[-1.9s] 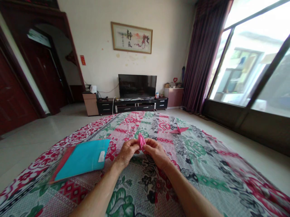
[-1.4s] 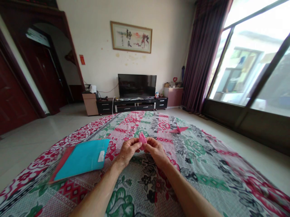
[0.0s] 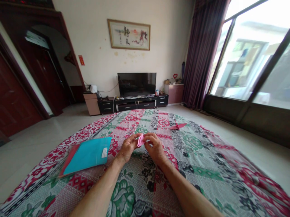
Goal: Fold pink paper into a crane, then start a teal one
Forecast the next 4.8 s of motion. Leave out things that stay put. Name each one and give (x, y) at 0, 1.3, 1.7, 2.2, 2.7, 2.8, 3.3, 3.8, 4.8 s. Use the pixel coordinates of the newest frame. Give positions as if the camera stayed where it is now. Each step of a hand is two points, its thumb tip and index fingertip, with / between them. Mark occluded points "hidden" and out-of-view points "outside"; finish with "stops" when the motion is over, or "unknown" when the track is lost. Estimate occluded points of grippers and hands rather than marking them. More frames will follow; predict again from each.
left hand: (141, 140)/(142, 134) (142, 142)/(143, 141) (141, 142)/(142, 141) (143, 143)/(143, 142) (141, 141)/(145, 142) (141, 141)/(144, 142) (143, 145)/(146, 139) (142, 145)/(144, 144) (142, 143)/(144, 142)

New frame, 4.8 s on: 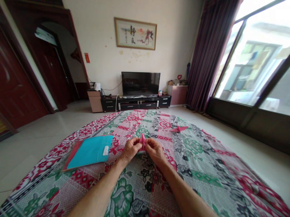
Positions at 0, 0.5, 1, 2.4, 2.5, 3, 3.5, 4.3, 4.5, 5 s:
pink origami paper crane: (142, 142) (142, 139) (143, 142) (140, 148) (140, 148) (141, 145) (141, 142) (142, 139) stops
right hand: (145, 144)/(144, 143) (144, 144)/(143, 143) (145, 143)/(144, 141) (141, 145)/(143, 149) (140, 145)/(141, 149) (139, 147)/(142, 150) (140, 148)/(141, 147) (141, 146)/(142, 147) stops

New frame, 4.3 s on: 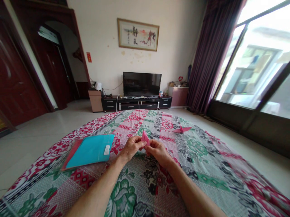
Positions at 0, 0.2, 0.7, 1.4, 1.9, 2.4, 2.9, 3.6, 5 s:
left hand: (147, 142)/(146, 143) (146, 141)/(145, 143) (146, 141)/(145, 137) (142, 138)/(144, 133) (146, 140)/(145, 140) (147, 142)/(149, 142) (148, 143)/(150, 144) (147, 144)/(151, 141) (146, 143)/(149, 141)

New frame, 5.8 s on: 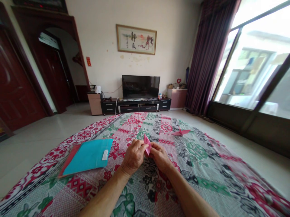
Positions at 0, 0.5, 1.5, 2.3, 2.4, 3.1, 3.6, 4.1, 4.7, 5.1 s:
pink origami paper crane: (147, 145) (147, 145) (147, 139) (145, 139) (145, 139) (144, 140) (146, 141) (146, 142) (143, 141) (143, 142)
left hand: (145, 147)/(149, 145) (145, 148)/(150, 145) (146, 144)/(148, 144) (147, 146)/(148, 146) (147, 146)/(148, 147) (145, 145)/(145, 147) (144, 147)/(145, 150) (146, 146)/(145, 149) (143, 143)/(144, 146) (142, 144)/(143, 146)
right hand: (148, 148)/(146, 148) (148, 149)/(146, 148) (149, 144)/(147, 142) (147, 145)/(148, 143) (147, 145)/(148, 142) (148, 144)/(147, 142) (149, 144)/(150, 141) (150, 143)/(150, 142) (148, 148)/(146, 148) (147, 147)/(146, 149)

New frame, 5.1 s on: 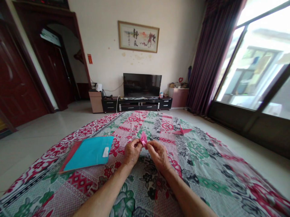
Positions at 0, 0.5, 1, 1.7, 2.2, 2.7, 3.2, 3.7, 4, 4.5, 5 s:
left hand: (142, 142)/(144, 144) (142, 144)/(146, 142) (144, 144)/(148, 141) (143, 144)/(148, 143) (145, 143)/(148, 145) (145, 143)/(147, 145) (144, 141)/(145, 143) (145, 141)/(146, 140) stops
right hand: (148, 145)/(146, 147) (147, 143)/(149, 141) (149, 143)/(149, 140) (150, 145)/(149, 141) (148, 143)/(149, 143) (147, 144)/(148, 140) stops

